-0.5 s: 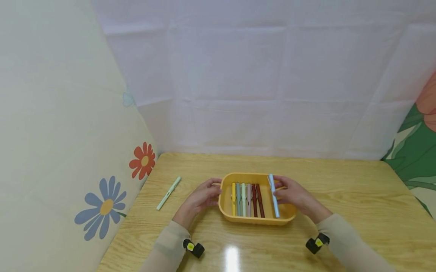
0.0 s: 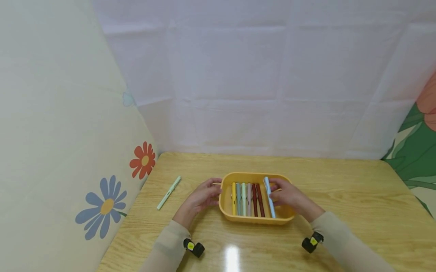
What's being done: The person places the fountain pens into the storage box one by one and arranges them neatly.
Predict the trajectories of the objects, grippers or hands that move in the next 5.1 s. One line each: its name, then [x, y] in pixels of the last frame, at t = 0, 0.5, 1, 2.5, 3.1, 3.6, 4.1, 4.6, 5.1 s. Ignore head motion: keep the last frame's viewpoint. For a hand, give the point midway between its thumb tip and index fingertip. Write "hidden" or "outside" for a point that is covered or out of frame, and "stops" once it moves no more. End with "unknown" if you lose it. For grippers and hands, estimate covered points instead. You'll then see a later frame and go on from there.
right hand: [254, 187] [251, 190] [250, 194] [255, 188] [265, 184] [274, 183] [280, 183] [282, 184] [281, 187]

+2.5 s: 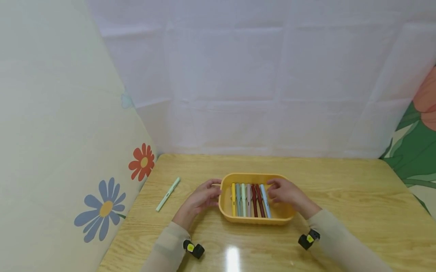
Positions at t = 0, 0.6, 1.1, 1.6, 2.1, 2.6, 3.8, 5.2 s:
left hand: [209, 186] [209, 186] [209, 186] [209, 186] [209, 185] [209, 185] [203, 187] [172, 181]
right hand: [254, 188] [264, 184] [272, 183] [279, 184] [281, 184] [280, 187] [277, 188] [277, 188]

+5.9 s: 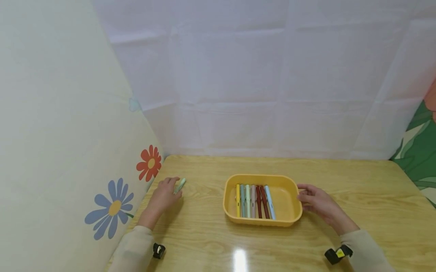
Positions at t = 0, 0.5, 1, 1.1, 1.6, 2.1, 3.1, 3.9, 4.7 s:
pale green fountain pen: [174, 195] [174, 195] [177, 195] [177, 195] [184, 192] [198, 191] [223, 185] [243, 188] [259, 191]
left hand: [167, 184] [166, 187] [166, 189] [166, 189] [173, 184] [185, 182] [208, 178] [229, 181] [243, 184]

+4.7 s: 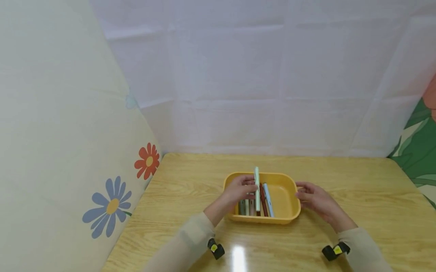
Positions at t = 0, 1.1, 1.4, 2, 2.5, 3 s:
pale green fountain pen: [258, 189] [272, 196] [275, 197] [277, 200] stops
left hand: [242, 181] [257, 190] [261, 191] [263, 194] stops

